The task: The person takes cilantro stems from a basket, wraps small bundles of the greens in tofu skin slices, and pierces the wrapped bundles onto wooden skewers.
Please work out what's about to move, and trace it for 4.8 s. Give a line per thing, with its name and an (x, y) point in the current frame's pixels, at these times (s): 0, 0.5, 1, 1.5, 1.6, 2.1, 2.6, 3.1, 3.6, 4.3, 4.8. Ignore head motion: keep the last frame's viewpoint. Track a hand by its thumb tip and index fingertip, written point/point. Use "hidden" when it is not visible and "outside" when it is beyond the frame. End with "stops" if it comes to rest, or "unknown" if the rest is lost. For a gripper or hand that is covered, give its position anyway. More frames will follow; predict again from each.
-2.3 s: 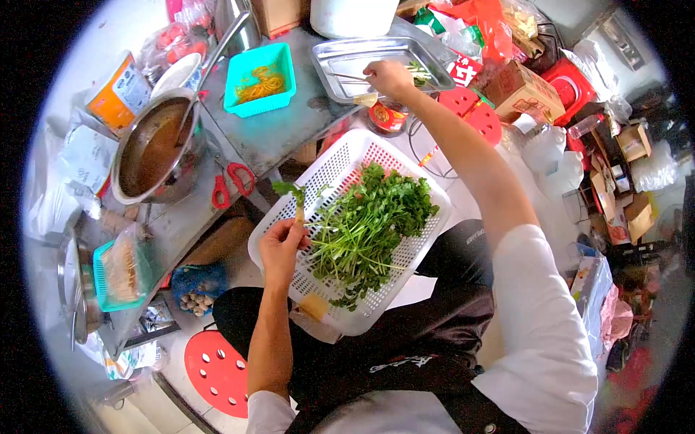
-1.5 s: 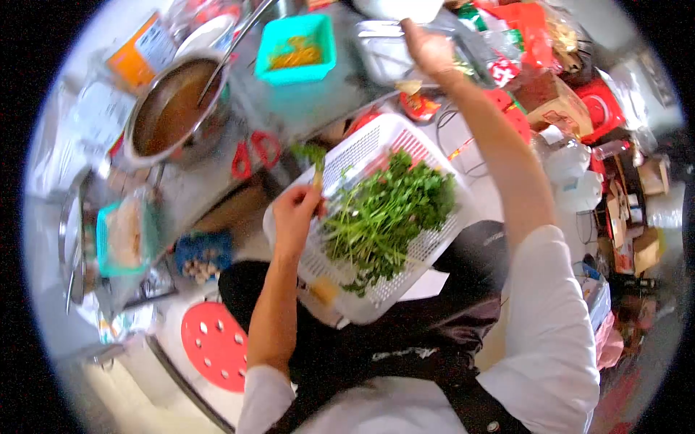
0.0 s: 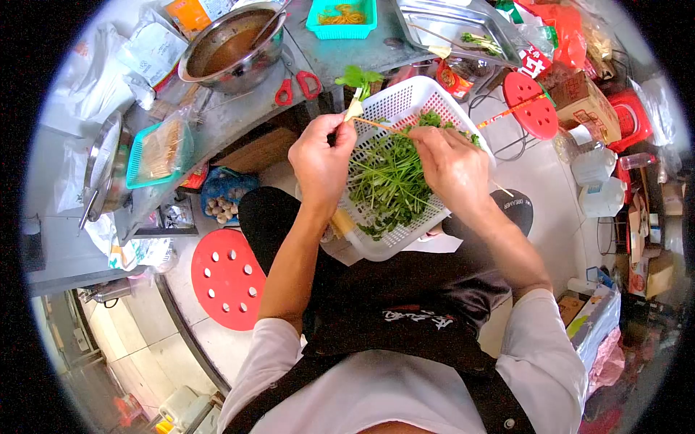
tofu-skin-wrapped cilantro roll: (354, 106) (373, 113) (379, 111) (424, 96) (442, 80) (472, 37) (476, 41) stops
wooden skewer: (393, 130) (395, 134) (394, 129) (429, 98) (449, 81) (469, 45) hidden hidden hidden hidden hidden
small bunch of cilantro stems: hidden hidden hidden hidden hidden hidden hidden hidden (367, 158) (330, 152) (352, 158)
left hand: (346, 124)/(340, 116) (370, 136)/(363, 129) (371, 133)/(366, 127) (363, 125)/(367, 114) (349, 126)/(354, 123) (338, 138)/(340, 140) (339, 138)/(340, 141) (326, 146)/(329, 145) (329, 153)/(331, 152) (319, 145)/(329, 144) (351, 152)/(361, 151)
right hand: (424, 142)/(420, 136) (410, 142)/(408, 136) (423, 147)/(425, 139) (453, 115)/(452, 109) (468, 97)/(467, 96) (486, 47)/(489, 49) (487, 52)/(487, 48) (391, 172)/(392, 168) (398, 161)/(400, 162) (418, 135)/(414, 132) (407, 122)/(405, 119)

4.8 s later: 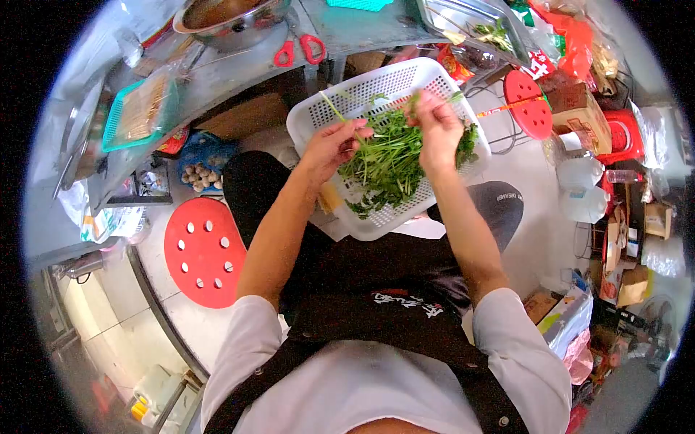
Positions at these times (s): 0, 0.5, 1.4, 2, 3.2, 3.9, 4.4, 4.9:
small bunch of cilantro stems: (353, 130) (362, 126) (410, 128) (399, 124) (415, 116) (427, 121) (425, 119) (417, 120)
left hand: (352, 124)/(363, 124) (347, 114)/(359, 108) (383, 136)/(390, 143) (395, 128)/(400, 128) (404, 128)/(401, 129) (407, 145)/(416, 136) (403, 136)/(408, 137) (399, 133)/(406, 134)
right hand: (420, 100)/(418, 97) (390, 142)/(390, 131) (413, 126)/(410, 121) (422, 134)/(414, 134) (420, 132)/(423, 135) (415, 146)/(425, 146) (459, 121)/(457, 98) (439, 118)/(433, 116)

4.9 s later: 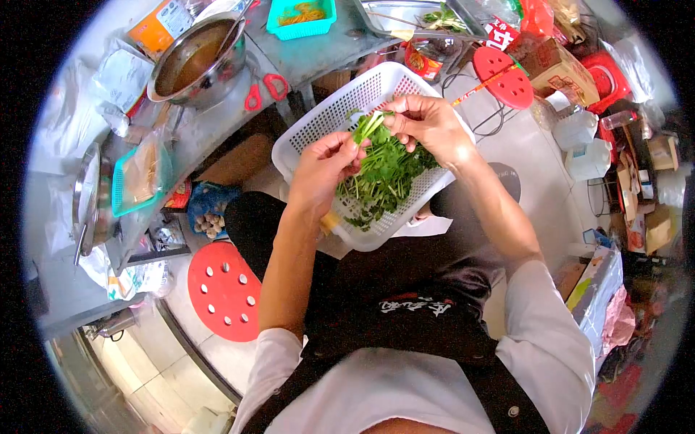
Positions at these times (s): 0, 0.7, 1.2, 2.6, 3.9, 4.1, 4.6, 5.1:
small bunch of cilantro stems: (369, 127) (363, 129) (379, 125) (372, 140) (287, 151) (284, 153) (294, 177) (291, 176)
tofu skin slice: (329, 221) hidden hidden hidden (318, 212) (317, 211) (328, 193) (355, 165)
left hand: (356, 144)/(365, 143) (351, 135)/(358, 139) (366, 145)/(371, 143) (369, 167)/(375, 167) (288, 154)/(291, 156) (286, 158)/(289, 161) (296, 182)/(298, 184) (294, 182)/(299, 183)
right hand: (387, 119)/(384, 119) (379, 126)/(374, 129) (374, 126)/(375, 138) (371, 153)/(364, 148) (328, 232)/(321, 223) (325, 231)/(319, 222) (343, 165)/(336, 174) (360, 160)/(357, 145)

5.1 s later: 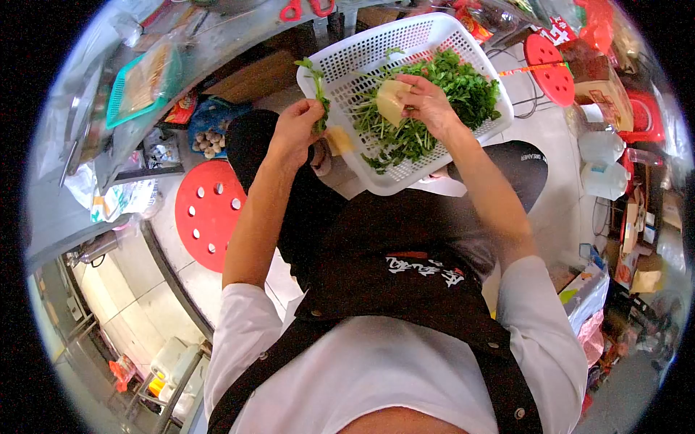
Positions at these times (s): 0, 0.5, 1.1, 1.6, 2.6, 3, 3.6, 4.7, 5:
small bunch of cilantro stems: (319, 95) (320, 124) (308, 114) (311, 117) (350, 47) (393, 50) (408, 54) (443, 59) (445, 48)
tofu skin slice: (392, 101) (379, 92) (333, 133) (347, 115) (378, 128) (397, 79) (413, 82) (444, 97) (445, 88)
left hand: (321, 103)/(327, 105) (323, 131)/(331, 133) (305, 115)/(315, 113) (311, 120)/(317, 120) (376, 95)/(379, 87) (396, 82)/(396, 65) (394, 66)/(399, 65) (417, 79)/(413, 75) (421, 74)/(419, 60)
right hand: (400, 96)/(399, 81) (386, 95)/(378, 73) (328, 113)/(313, 90) (363, 92)/(362, 83) (373, 111)/(348, 65) (400, 78)/(419, 27) (406, 67)/(404, 66) (436, 75)/(431, 66) (437, 63)/(434, 56)

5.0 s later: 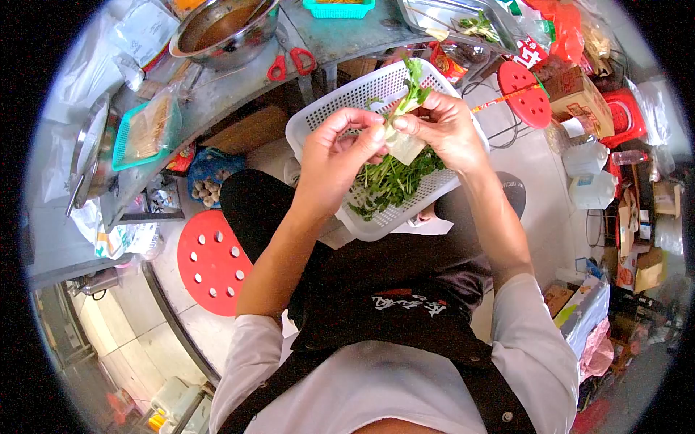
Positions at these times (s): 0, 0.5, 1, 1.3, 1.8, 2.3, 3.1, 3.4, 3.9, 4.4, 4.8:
small bunch of cilantro stems: (402, 107) (389, 109) (399, 126) (405, 124) (404, 133) (402, 123) (404, 125) (407, 134) (402, 121) (409, 134) (408, 125)
tofu skin slice: (404, 143) (394, 142) (393, 151) (399, 150) (395, 161) (394, 146) (396, 146) (399, 158) (399, 150) (400, 161) (394, 140)
left hand: (381, 135)/(380, 122) (374, 129)/(372, 125) (378, 141)/(378, 141) (384, 144)/(382, 139) (384, 155)/(395, 157) (384, 139)/(381, 137) (374, 134)/(381, 136) (379, 141)/(388, 156) (387, 148)/(388, 152) (380, 142)/(388, 153) (392, 148)/(383, 133)
right hand: (395, 122)/(394, 115) (388, 132)/(391, 127) (398, 144)/(389, 133) (397, 139)/(393, 132) (400, 150)/(390, 137) (398, 133)/(404, 129) (403, 136)/(403, 129) (404, 143)/(399, 137) (405, 142)/(400, 131) (407, 144)/(400, 137) (404, 132)/(401, 128)

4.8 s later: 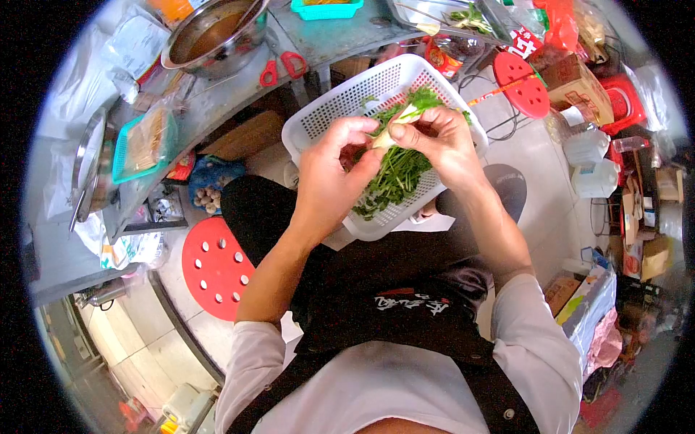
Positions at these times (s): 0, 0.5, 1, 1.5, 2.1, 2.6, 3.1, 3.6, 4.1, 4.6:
tofu-skin-wrapped cilantro roll: (468, 18) (468, 18) (468, 18) (468, 18) (468, 18) (468, 18) (444, 48) (414, 117) (404, 115) (399, 118)
wooden skewer: hidden hidden hidden hidden (460, 4) (446, 16) (445, 46) (404, 114) (392, 111) (393, 114)
small bunch of cilantro stems: (397, 124) (391, 122) (396, 123) (399, 133) (402, 117) (367, 114) (345, 76) (340, 87) (331, 86) (331, 89)
tofu skin slice: (384, 140) (385, 143) (391, 143) (391, 153) (396, 122) (365, 118) (343, 80) (338, 90) (329, 89) (330, 92)
left hand: (383, 148)/(373, 134) (373, 143)/(376, 144) (380, 147)/(379, 148) (384, 149)/(388, 159) (377, 140)/(371, 129) (361, 126)/(361, 131) (338, 96)/(340, 101) (333, 103)/(332, 102) (320, 103)/(313, 99) (322, 109)/(315, 104)
right hand: (394, 131)/(391, 128) (390, 139)/(390, 129) (390, 140)/(389, 136) (392, 152)/(387, 143) (385, 131)/(386, 127) (482, 29)/(487, 23) (477, 77)/(472, 69) (465, 146)/(459, 132) (457, 147)/(447, 128) (457, 156)/(444, 131)

